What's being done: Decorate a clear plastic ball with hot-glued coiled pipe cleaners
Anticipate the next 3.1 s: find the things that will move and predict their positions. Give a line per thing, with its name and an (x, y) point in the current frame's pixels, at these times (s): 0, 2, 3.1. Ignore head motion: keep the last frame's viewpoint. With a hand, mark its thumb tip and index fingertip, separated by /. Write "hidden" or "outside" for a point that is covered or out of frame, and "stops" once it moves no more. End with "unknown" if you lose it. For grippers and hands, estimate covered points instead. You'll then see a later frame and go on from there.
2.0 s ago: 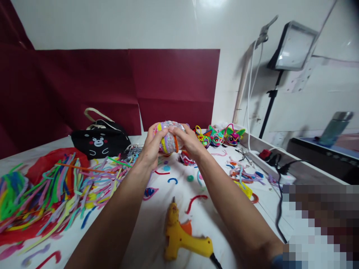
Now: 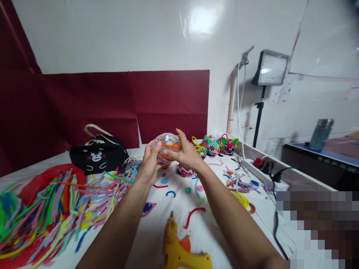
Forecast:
clear plastic ball with pipe cleaner decorations: (167, 148) (168, 149) (162, 141)
left hand: (161, 142)/(159, 140) (175, 166)/(154, 134) (153, 152)/(153, 131)

